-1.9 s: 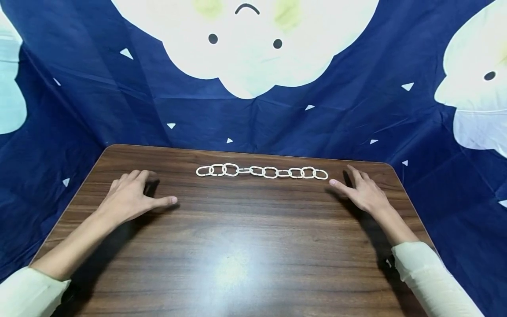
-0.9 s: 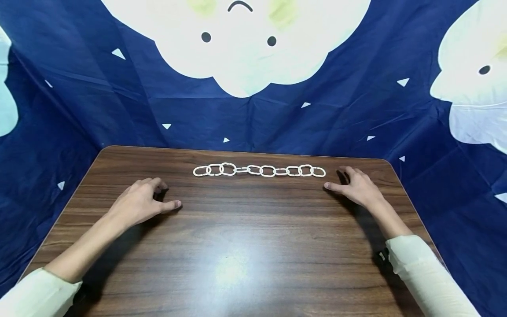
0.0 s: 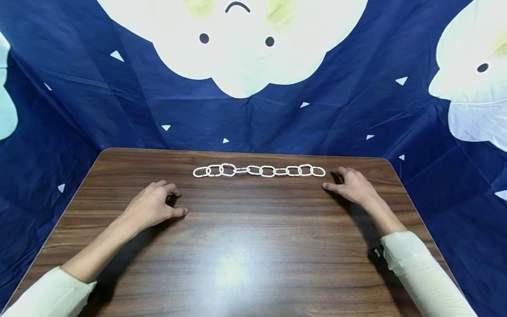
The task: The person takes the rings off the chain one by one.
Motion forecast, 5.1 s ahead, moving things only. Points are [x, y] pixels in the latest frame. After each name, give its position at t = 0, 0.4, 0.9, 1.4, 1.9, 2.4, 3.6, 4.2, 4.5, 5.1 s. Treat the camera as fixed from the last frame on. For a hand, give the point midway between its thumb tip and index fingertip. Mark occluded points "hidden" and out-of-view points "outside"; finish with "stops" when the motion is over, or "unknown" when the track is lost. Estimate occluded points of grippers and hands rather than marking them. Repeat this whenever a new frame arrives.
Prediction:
left hand: [176, 205] [179, 205] [187, 205] [189, 207] [194, 208] [210, 210] [232, 210] [250, 210] [261, 208] [269, 202]
right hand: [323, 177] [320, 176] [320, 178] [317, 179] [315, 178] stops

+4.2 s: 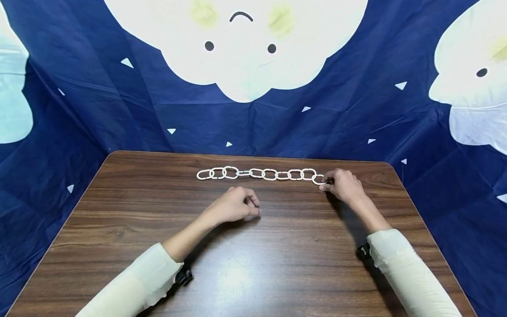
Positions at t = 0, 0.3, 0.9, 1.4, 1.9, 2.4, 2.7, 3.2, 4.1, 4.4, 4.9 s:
white plastic ring: [319, 180] [320, 181] [318, 179] [317, 178] [317, 177] [313, 177] [310, 178] [307, 178] stops
white plastic ring: [309, 174] [309, 174] [309, 174] [308, 174] [307, 176] [306, 181] [304, 182] [301, 185] stops
left hand: [252, 212] [264, 210] [271, 204] [274, 196] [286, 191] [296, 189] stops
right hand: [315, 186] [316, 187] [314, 184] [314, 179] [315, 175] [313, 174] [311, 174] [306, 175] stops

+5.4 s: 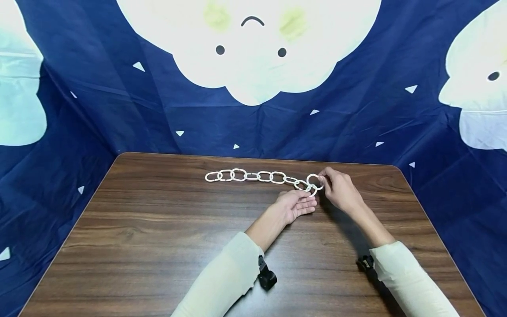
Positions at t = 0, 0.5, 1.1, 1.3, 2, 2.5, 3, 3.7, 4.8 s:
white plastic ring: [315, 182] [321, 178] [326, 181] [329, 183] [334, 182] stops
right hand: [314, 178] [322, 174] [326, 178] [328, 180] [334, 183] [334, 182] [335, 182] [335, 182] [328, 190]

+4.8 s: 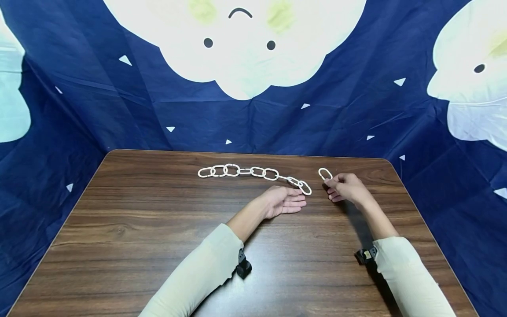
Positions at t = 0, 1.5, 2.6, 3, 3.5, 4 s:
white plastic ring: [305, 188] [302, 186] [302, 180] [302, 177] [300, 180] [299, 181]
left hand: [295, 193] [285, 188] [282, 186] [285, 185] [285, 186] [284, 189]
right hand: [320, 184] [301, 188] [302, 178] [300, 176] [296, 178] [296, 179]

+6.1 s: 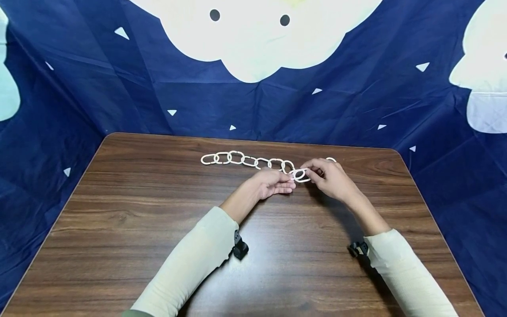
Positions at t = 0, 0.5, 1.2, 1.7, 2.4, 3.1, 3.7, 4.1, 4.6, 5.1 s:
white plastic ring: [302, 175] [302, 178] [298, 177] [297, 176] [304, 181] [320, 176] [323, 175] [323, 175] hidden hidden
white plastic ring: [299, 174] [297, 173] [298, 170] [296, 169] [297, 172] [297, 181] [294, 177] [294, 180] [290, 181] [291, 182]
right hand: [298, 170] [300, 176] [295, 185] [292, 185] [300, 189] [314, 187] [317, 183] [316, 183] [307, 182] [293, 181]

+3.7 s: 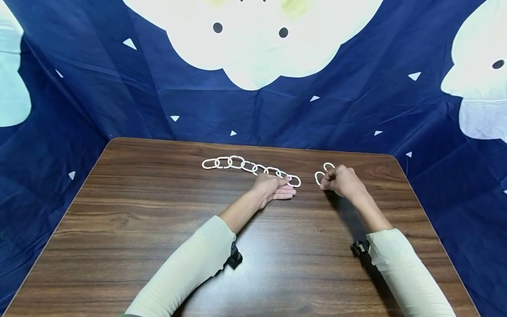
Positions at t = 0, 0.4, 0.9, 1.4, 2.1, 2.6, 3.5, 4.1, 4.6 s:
left hand: [285, 181] [285, 184] [278, 185] [277, 183] [277, 184] stops
right hand: [315, 187] [314, 187] [306, 186] [292, 185] [285, 184] [289, 181] [288, 176] stops

